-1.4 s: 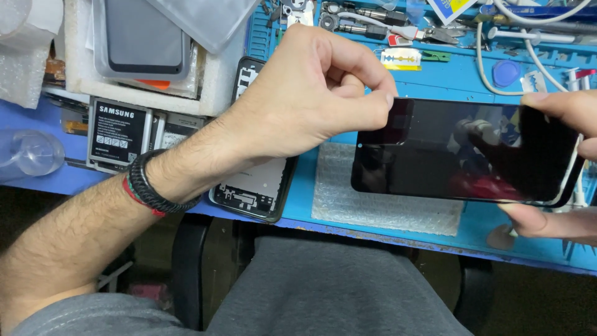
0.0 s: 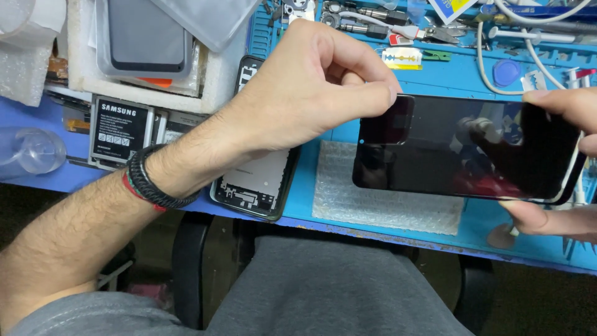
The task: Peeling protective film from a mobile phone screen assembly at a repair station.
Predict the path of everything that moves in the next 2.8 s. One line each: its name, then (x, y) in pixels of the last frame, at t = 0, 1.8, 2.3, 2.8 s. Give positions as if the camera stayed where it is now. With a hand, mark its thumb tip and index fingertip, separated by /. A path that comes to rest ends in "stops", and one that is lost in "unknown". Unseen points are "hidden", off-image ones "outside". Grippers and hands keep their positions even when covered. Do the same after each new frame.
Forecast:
black phone screen assembly: (469, 147) (472, 145) (475, 140) (477, 136)
left hand: (389, 95)/(396, 110) (388, 108)/(387, 125) (385, 107)/(374, 128) (388, 104)/(345, 119)

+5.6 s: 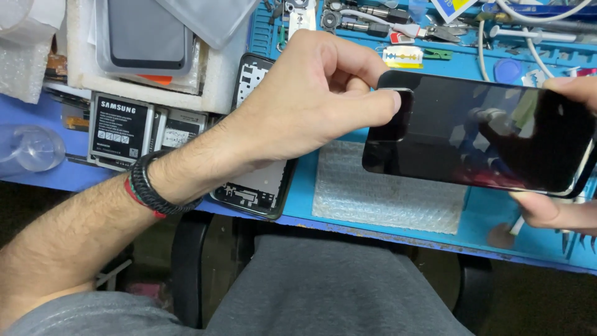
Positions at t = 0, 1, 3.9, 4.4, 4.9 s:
black phone screen assembly: (480, 134) (480, 136) (476, 143) stops
left hand: (394, 102)/(343, 117) (398, 96)/(346, 113) (396, 100)/(399, 115) (397, 104)/(394, 120) (393, 96)/(395, 115)

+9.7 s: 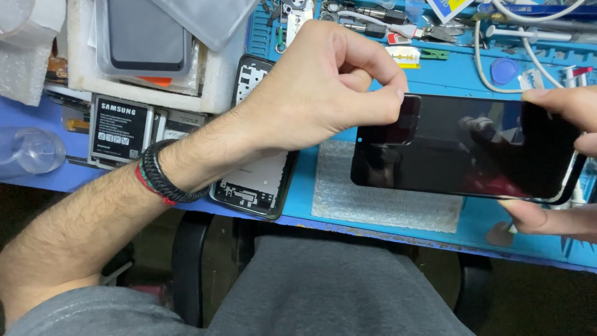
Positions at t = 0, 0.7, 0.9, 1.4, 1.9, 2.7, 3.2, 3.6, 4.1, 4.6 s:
black phone screen assembly: (467, 147) (470, 146) (473, 143) (472, 143) (476, 138) (474, 138) (476, 137) (479, 132) (480, 130) (484, 125)
left hand: (395, 100)/(396, 116) (402, 94)/(396, 116) (395, 96)/(395, 117) (397, 103)/(400, 113) (396, 98)/(372, 122) (398, 103)/(371, 124) (394, 106)/(337, 117) (400, 99)/(340, 110) (391, 108)/(326, 104) (402, 99)/(349, 118)
right hand: (513, 209)/(530, 91) (516, 211)/(533, 88) (514, 205)/(542, 86) (518, 212)/(539, 84) (517, 205)/(541, 81) (515, 209)/(541, 83) (518, 207)/(541, 83) (516, 203)/(543, 81) (515, 201)/(544, 80) (512, 186)/(545, 81)

